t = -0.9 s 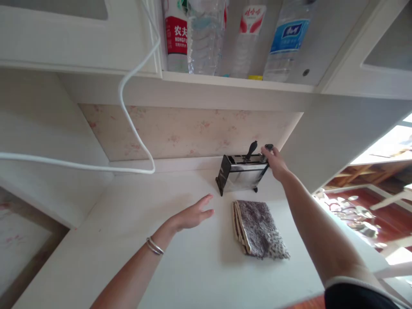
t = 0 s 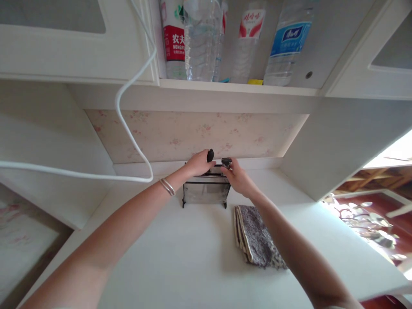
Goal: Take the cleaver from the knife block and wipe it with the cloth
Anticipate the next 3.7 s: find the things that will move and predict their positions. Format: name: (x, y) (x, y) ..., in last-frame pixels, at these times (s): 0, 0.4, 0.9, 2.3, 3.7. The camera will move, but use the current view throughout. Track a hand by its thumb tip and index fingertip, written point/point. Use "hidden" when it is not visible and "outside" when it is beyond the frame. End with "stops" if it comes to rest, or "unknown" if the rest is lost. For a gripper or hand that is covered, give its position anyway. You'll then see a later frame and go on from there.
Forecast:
black-handled cleaver: (227, 162) (226, 163) (226, 162) (143, 226) (139, 247)
black-handled honing steel: (210, 157) (210, 143) (194, 142) (110, 266) (103, 267)
left hand: (216, 163)/(212, 159) (216, 134)/(213, 130) (194, 138)/(191, 123) (100, 300)/(99, 292) (136, 238)/(141, 234)
right hand: (223, 169)/(224, 160) (224, 170)/(224, 161) (223, 168)/(223, 164) (154, 242)/(139, 239) (167, 242)/(162, 243)

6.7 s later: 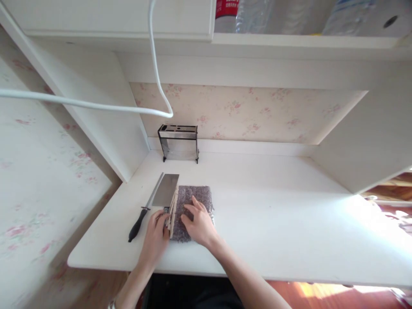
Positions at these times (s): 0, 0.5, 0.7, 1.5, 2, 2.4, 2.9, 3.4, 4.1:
gray-brown patterned cloth: (192, 210) (191, 222) (191, 221) (192, 217) (192, 217) (192, 217) (192, 216) (193, 216) (214, 215)
left hand: (165, 227)/(171, 216) (162, 228)/(167, 218) (162, 229)/(166, 223) (188, 244)/(192, 240) (189, 244)/(193, 240) (189, 244)/(193, 241) (189, 244)/(193, 240) (180, 231)/(183, 226) (200, 214)/(203, 207)
right hand: (185, 217)/(184, 206) (204, 238)/(201, 220) (205, 238)/(203, 218) (215, 233)/(214, 240) (215, 233)/(215, 241) (215, 234)/(214, 240) (215, 233)/(214, 240) (214, 220)/(210, 218) (220, 200)/(218, 187)

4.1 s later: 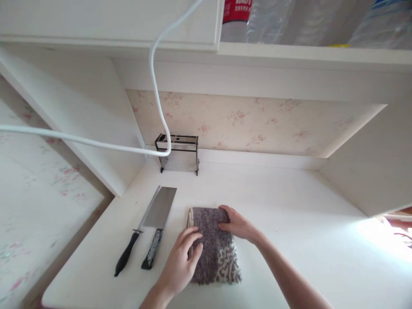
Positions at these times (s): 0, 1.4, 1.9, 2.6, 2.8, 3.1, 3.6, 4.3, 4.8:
metal knife block with black frame: (178, 154) (217, 156) (219, 156) (223, 155) stops
black-handled cleaver: (158, 220) (158, 220) (158, 220) (161, 219) (164, 221) (184, 211) (212, 215) (210, 230) (201, 211)
gray-brown patterned cloth: (214, 245) (213, 245) (213, 245) (199, 253) (215, 240) (241, 204) (240, 207) (238, 211) (270, 206)
left hand: (198, 245)/(202, 236) (189, 240)/(191, 233) (182, 242)/(183, 235) (162, 239)/(157, 243) (168, 239)/(165, 246) (193, 241)/(191, 242) (207, 257)/(210, 242) (189, 267)/(199, 253) (183, 252)/(191, 245)
right hand: (221, 224)/(218, 206) (233, 156)/(234, 143) unknown

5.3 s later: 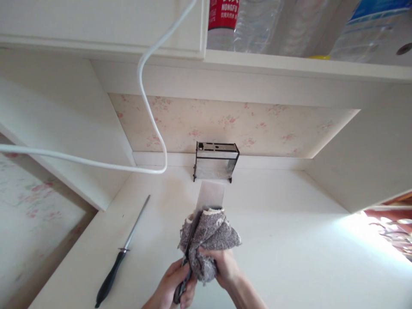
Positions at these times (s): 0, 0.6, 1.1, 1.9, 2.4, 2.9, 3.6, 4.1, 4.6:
black-handled cleaver: (206, 206) (210, 246) (204, 206) (209, 231) (189, 218) (202, 206) (217, 243) (213, 223) (223, 226)
gray-brown patterned cloth: (209, 240) (240, 209) (231, 226) (242, 208) (228, 221) (214, 234) (260, 203) (278, 232) (272, 238)
left hand: (186, 262)/(191, 277) (187, 260)/(186, 290) (194, 248)/(193, 249) (196, 269)/(201, 259) (167, 250)/(181, 261) (181, 250)/(190, 268) (191, 255)/(198, 275) (209, 251)/(207, 245) (231, 253)/(223, 255)
right hand: (199, 249)/(200, 239) (237, 206)/(234, 204) (238, 229)/(223, 228) (234, 203)/(233, 202) (238, 224)/(229, 222) (205, 238)/(207, 225) (258, 199)/(255, 196) (289, 229)/(277, 219) (290, 241)/(277, 235)

